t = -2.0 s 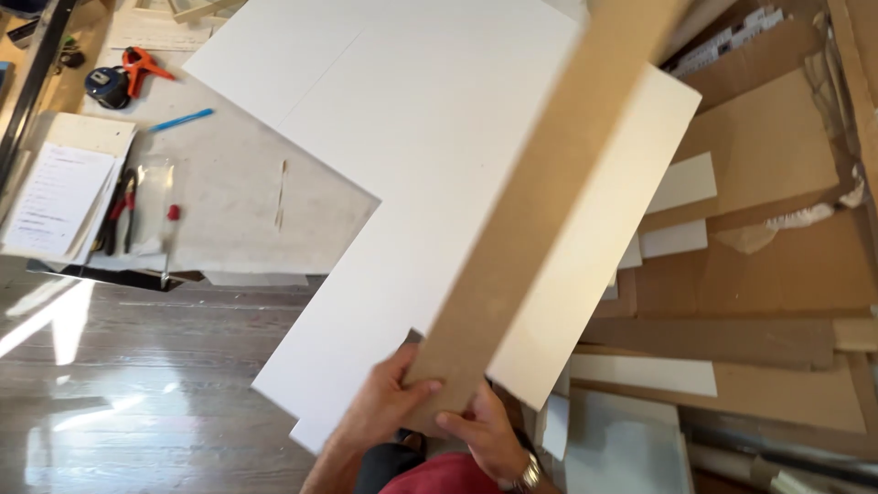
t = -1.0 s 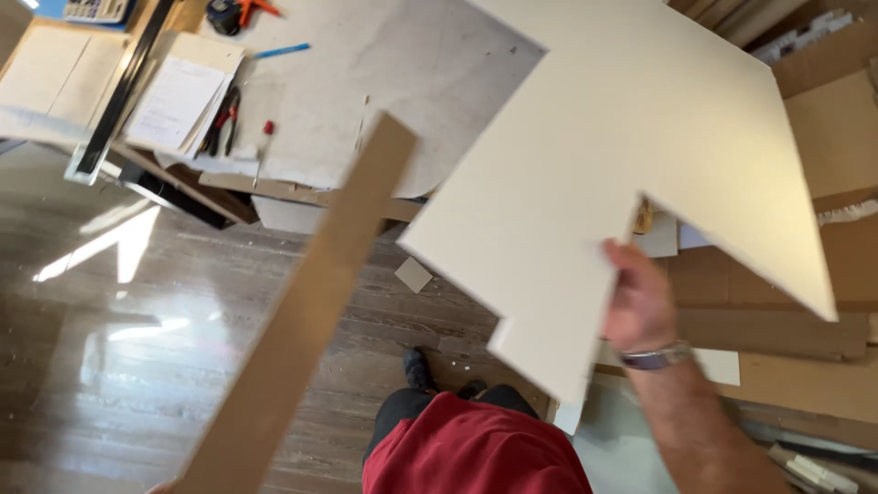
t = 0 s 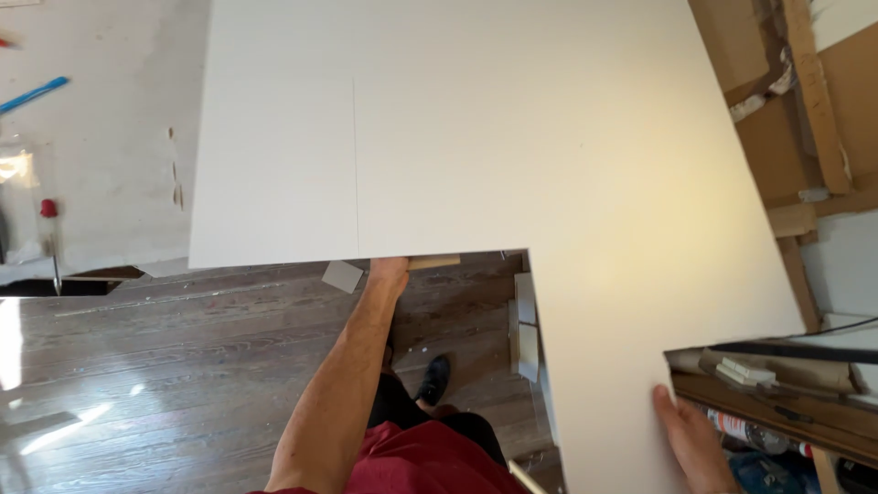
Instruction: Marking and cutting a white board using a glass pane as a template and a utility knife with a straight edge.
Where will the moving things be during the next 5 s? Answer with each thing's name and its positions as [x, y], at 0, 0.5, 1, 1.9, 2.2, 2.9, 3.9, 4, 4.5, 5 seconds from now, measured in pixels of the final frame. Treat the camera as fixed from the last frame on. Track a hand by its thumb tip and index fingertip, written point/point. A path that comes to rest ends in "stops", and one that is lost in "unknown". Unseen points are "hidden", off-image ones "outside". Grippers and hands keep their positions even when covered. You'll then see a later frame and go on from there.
large white notched board: [508, 123] [532, 81] [545, 49] [535, 62] [517, 83] [487, 65] [505, 93] stops
long brown cardboard strip: [435, 261] [408, 224] [445, 195] [466, 222] [436, 250] [435, 248] [430, 242] [422, 230] [415, 233] [430, 238]
left hand: [414, 226]/[412, 215] [375, 186]/[374, 177] [409, 193]/[391, 154] [448, 227]/[446, 229] [415, 242]/[403, 247] [290, 220]/[265, 195] [319, 212]/[283, 167] [319, 212]/[283, 168] [315, 216]/[281, 173] [323, 215]/[293, 165]
right hand: [664, 388]/[652, 410] [709, 327]/[708, 371] [785, 277]/[778, 318] [751, 286]/[747, 327] [692, 313]/[688, 339] [517, 269]/[505, 273] [434, 244]/[438, 255] [423, 225]/[432, 252] [447, 214]/[442, 233] [460, 219]/[453, 239]

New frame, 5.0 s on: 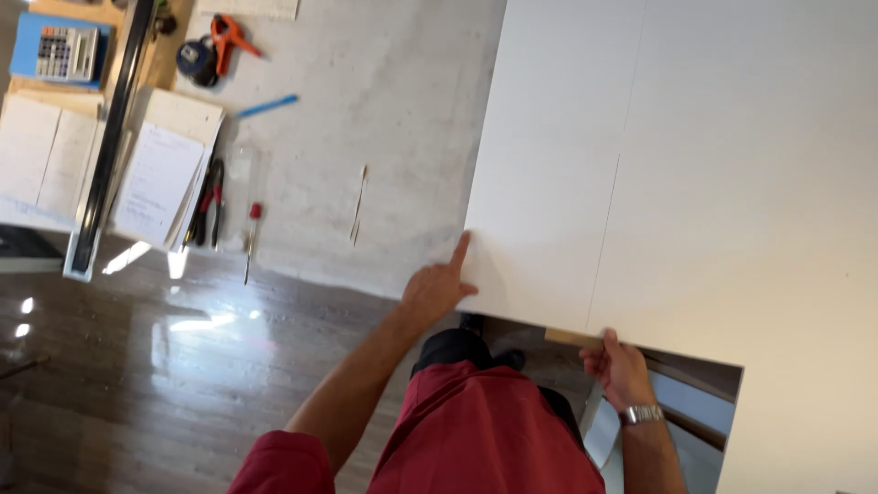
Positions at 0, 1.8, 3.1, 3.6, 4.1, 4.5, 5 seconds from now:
long black straight edge: [119, 103] hidden [518, 117] [468, 100] [545, 135] [585, 147] [611, 141]
orange spring clamp: [229, 38] [229, 38] [228, 32] [387, 192] [472, 395] [492, 385] [534, 386]
right hand: [609, 332]/[592, 345] [461, 311]/[497, 295] [478, 310]/[509, 302] [412, 255]/[438, 232] [504, 395]/[479, 387] [502, 368]/[490, 389] [546, 376]/[531, 390]

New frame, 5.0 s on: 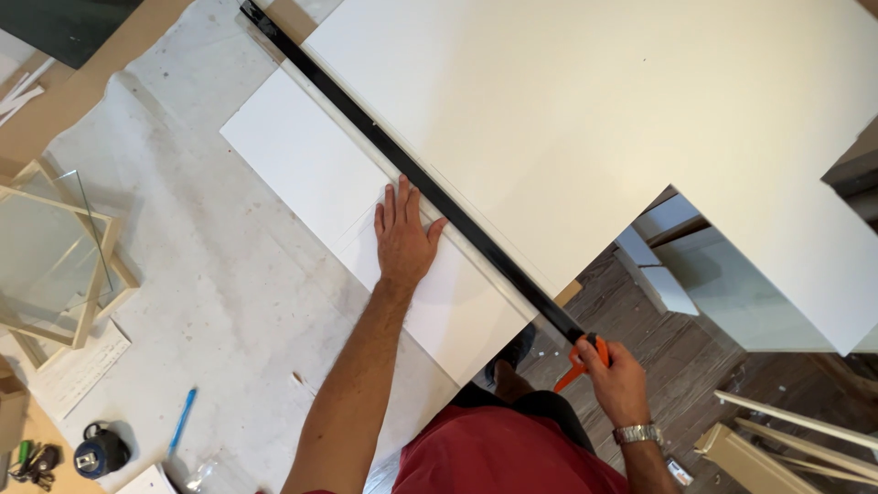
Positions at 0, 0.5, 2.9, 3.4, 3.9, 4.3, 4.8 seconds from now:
long black straight edge: [416, 176] [418, 169] hidden hidden [378, 171] [441, 151] [427, 144]
orange spring clamp: [584, 360] [577, 347] [619, 273] [617, 272] [619, 272] [610, 331] [590, 339]
right hand: [582, 343]/[587, 362] [572, 333]/[585, 357] [637, 274]/[609, 278] [634, 269]/[607, 280] [630, 268]/[604, 275] [614, 322]/[604, 327] [599, 332]/[583, 346]

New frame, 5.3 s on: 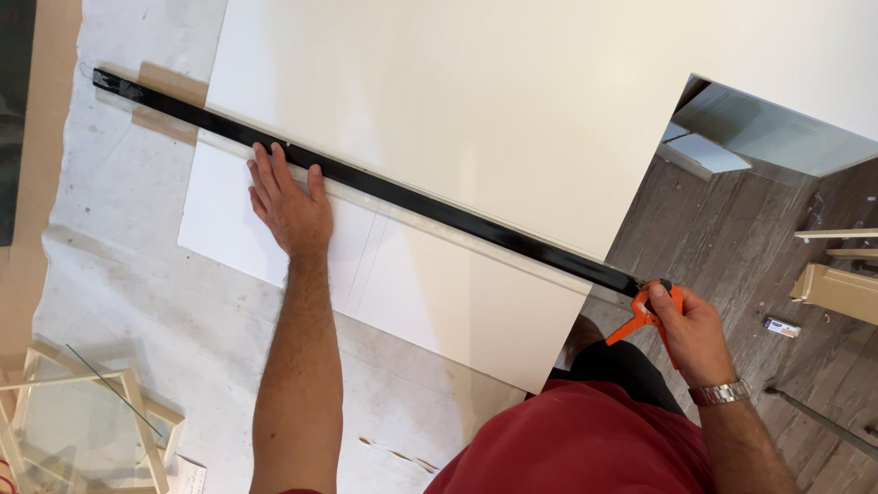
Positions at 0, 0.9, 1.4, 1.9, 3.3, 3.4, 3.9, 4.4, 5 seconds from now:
long black straight edge: [368, 184] [384, 183] [375, 178] [365, 175] [345, 176] [346, 175] [357, 171] stops
orange spring clamp: [645, 312] [650, 304] [608, 287] [612, 292] [668, 377] [673, 384] [649, 288] [638, 283] [636, 281]
right hand: [653, 284]/[641, 302] [660, 280]/[653, 301] [613, 264]/[624, 289] [615, 270]/[620, 292] [646, 396]/[643, 369] [649, 402]/[641, 402] [616, 292]/[621, 294] [603, 289]/[608, 289] [603, 287]/[604, 289]

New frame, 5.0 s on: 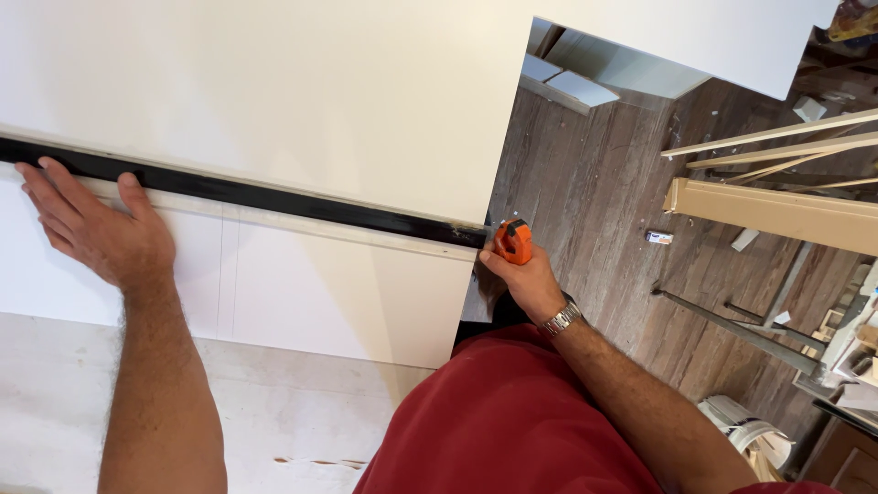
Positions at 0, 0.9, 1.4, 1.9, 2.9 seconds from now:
long black straight edge: [162, 180] [143, 183] [161, 184] stops
right hand: [483, 254]/[486, 255] [480, 257]/[489, 247] [482, 260]/[487, 256] [483, 256]/[488, 262] [522, 256]/[540, 262]

